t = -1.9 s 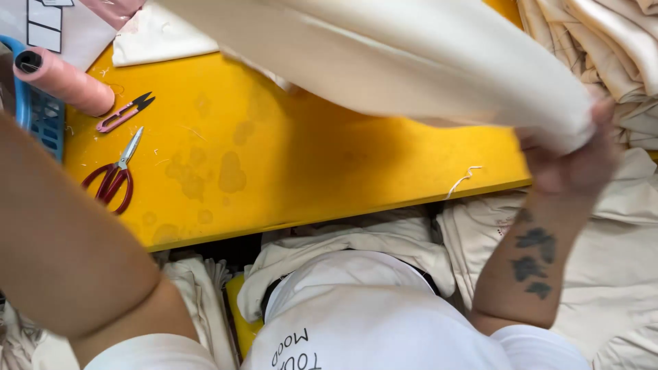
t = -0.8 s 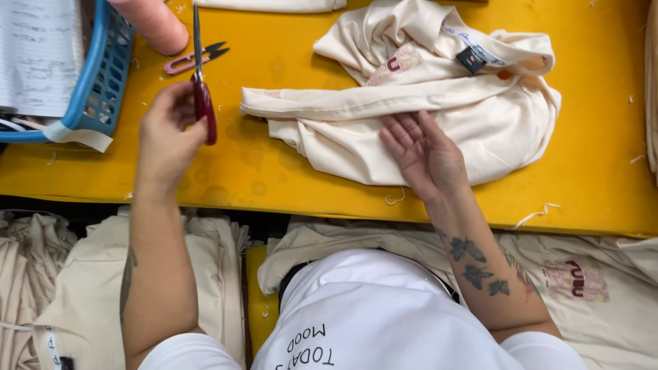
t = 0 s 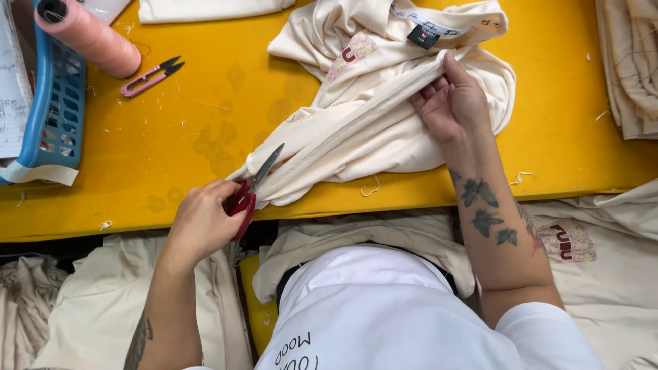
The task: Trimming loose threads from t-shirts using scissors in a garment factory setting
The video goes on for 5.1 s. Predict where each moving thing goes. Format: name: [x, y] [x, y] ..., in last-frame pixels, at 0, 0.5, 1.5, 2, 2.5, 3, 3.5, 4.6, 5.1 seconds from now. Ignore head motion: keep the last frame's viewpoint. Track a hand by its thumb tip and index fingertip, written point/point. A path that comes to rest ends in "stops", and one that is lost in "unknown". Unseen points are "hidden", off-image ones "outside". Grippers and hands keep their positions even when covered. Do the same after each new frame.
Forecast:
cream t-shirt with FUBU logo: [386, 103] [385, 106] [399, 103] [398, 103] [400, 101] [399, 98] stops
red-handled scissors: [251, 188] [248, 182] [284, 172] [293, 162] [297, 161] [295, 161] [303, 151] [317, 141] [324, 140]
left hand: [245, 206]/[238, 207] [239, 205]/[238, 188] [277, 201]/[274, 170] [277, 191]/[280, 156] [279, 189]/[282, 155] [276, 185]/[281, 159] [281, 181]/[285, 150] [293, 170]/[299, 139] [298, 165]/[305, 146]
right hand: [448, 54]/[434, 54] [509, 55]/[485, 42] [333, 144]/[341, 129] [336, 144]/[340, 132] [338, 147]/[342, 134] [343, 142]/[345, 134] [350, 136]/[355, 124] [363, 129]/[369, 120] [365, 130]/[369, 120]

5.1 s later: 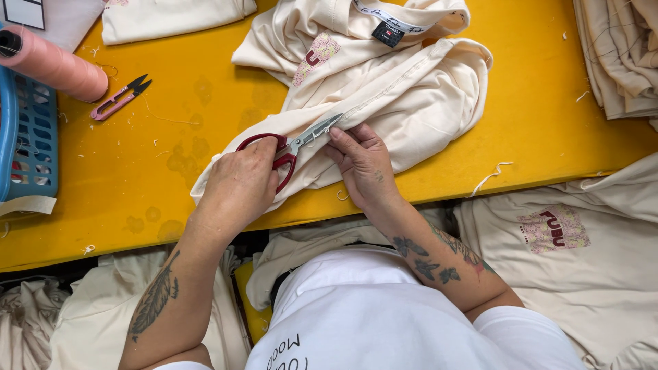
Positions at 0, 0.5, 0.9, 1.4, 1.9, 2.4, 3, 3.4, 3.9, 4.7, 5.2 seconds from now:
cream t-shirt with FUBU logo: [360, 95] [361, 93] [354, 101] [348, 103] [352, 96] [352, 93] [351, 93] [352, 93] [352, 90] stops
red-handled scissors: [291, 146] [279, 131] [267, 159] [188, 145] [312, 131] [303, 130] [308, 127] [313, 124] [311, 123] [328, 116] [330, 114]
left hand: [267, 173]/[273, 153] [268, 165]/[263, 126] [258, 184]/[253, 154] [189, 167]/[174, 143] [294, 159]/[299, 128] [284, 156]/[288, 129] [288, 149]/[292, 124] [292, 145]/[298, 123] [287, 149]/[293, 125] [304, 134]/[311, 113] [305, 133]/[312, 111]
right hand: [332, 132]/[336, 121] [355, 109]/[359, 102] [400, 79]/[388, 82] [412, 82]/[402, 75] [366, 107]/[372, 90] [360, 108]/[369, 92] [356, 113]/[361, 100] [357, 111]/[362, 98] [372, 100]/[376, 89] [371, 104]/[379, 92] [392, 92]/[399, 79]

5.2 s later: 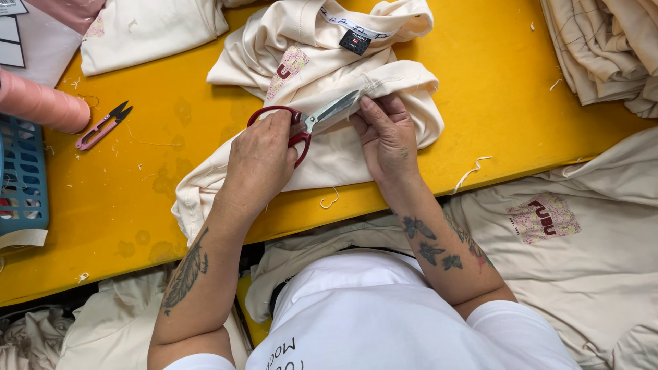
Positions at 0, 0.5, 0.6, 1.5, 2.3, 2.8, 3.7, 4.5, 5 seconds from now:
cream t-shirt with FUBU logo: [326, 95] [327, 94] [328, 94] [328, 100] [324, 101] [330, 102] [318, 147] [321, 145] [327, 141]
red-handled scissors: [307, 124] [321, 118] [321, 118] [293, 137] [284, 133] [288, 146] [155, 152] [134, 163] [134, 163]
left hand: [286, 145]/[290, 123] [300, 141]/[303, 119] [299, 140]/[302, 119] [284, 151]/[279, 136] [265, 143]/[270, 124] [283, 164]/[283, 145] [160, 167]/[147, 157] [372, 124]/[366, 107] [289, 96]/[294, 82]
right hand: [365, 98]/[371, 85] [356, 106]/[365, 92] [356, 106]/[365, 92] [392, 101]/[367, 103] [372, 116]/[361, 114] [329, 153]/[334, 138] [445, 287]/[439, 277] [413, 90]/[420, 80] [375, 128]/[375, 122]

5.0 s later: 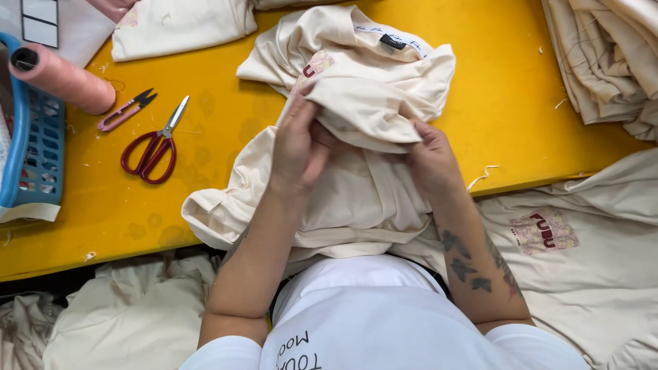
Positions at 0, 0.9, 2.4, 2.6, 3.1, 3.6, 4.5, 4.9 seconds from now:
red-handled scissors: [159, 142] [159, 142] [162, 143] [176, 127] [317, 154] [323, 154] [315, 156] [321, 162]
left hand: [312, 95]/[317, 82] [320, 116]/[324, 105] [162, 156]/[145, 155] [175, 151]/[171, 147] [295, 170]/[303, 129] [298, 171]/[305, 134] [291, 174]/[297, 140] [295, 185]/[304, 157]
right hand: [392, 129]/[392, 124] [450, 102]/[414, 84] [378, 143]/[398, 117] [375, 145]/[396, 114] [367, 146]/[386, 123] [367, 145]/[387, 120] stops

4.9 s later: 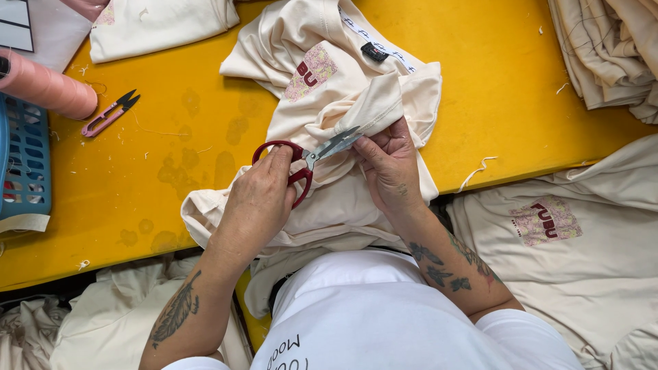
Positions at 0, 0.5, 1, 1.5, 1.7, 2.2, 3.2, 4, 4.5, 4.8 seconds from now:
cream t-shirt with FUBU logo: [331, 129] [327, 136] [356, 125] [362, 139] [362, 141] [354, 138] [371, 133] [377, 133] [375, 139] [375, 138]
red-handled scissors: [307, 159] [197, 124] [134, 139] stops
left hand: [285, 183]/[292, 153] [198, 153]/[184, 128] [240, 68]/[231, 48] [277, 69]/[278, 36] [326, 99]/[327, 85] [311, 84]/[309, 78] [299, 105]/[306, 82] [299, 132]/[297, 118] [330, 142]/[330, 139] [322, 145]/[325, 141]
right hand: [356, 138]/[377, 108] [397, 138]/[401, 121] [458, 104]/[486, 80] [379, 76]/[370, 76] [390, 90]/[381, 86] [367, 91]/[362, 94] [403, 109]/[390, 104] [384, 124]/[375, 112] [339, 111]/[343, 110] [329, 103]/[331, 104]

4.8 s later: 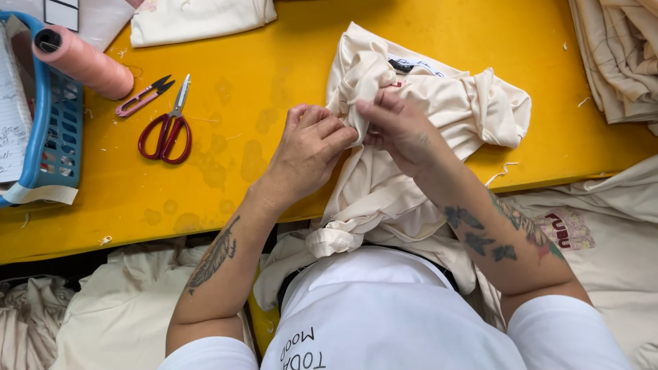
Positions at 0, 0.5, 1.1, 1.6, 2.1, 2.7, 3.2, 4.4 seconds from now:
red-handled scissors: [173, 121] [173, 121] [189, 115] [305, 143] [311, 139] [310, 141] [312, 138] [314, 137]
left hand: [349, 142]/[353, 139] [321, 120]/[317, 109] [208, 148]/[194, 138] [284, 172]/[290, 132] [290, 167]/[295, 130] [286, 173]/[294, 142] [289, 171]/[296, 138] [288, 169]/[299, 136]
right hand: [359, 103]/[359, 105] [419, 99]/[411, 100] [368, 125]/[369, 114] [348, 121]/[352, 112] [348, 124]/[350, 112] [345, 125]/[347, 115] [357, 115]/[361, 107] [351, 120]/[356, 110]

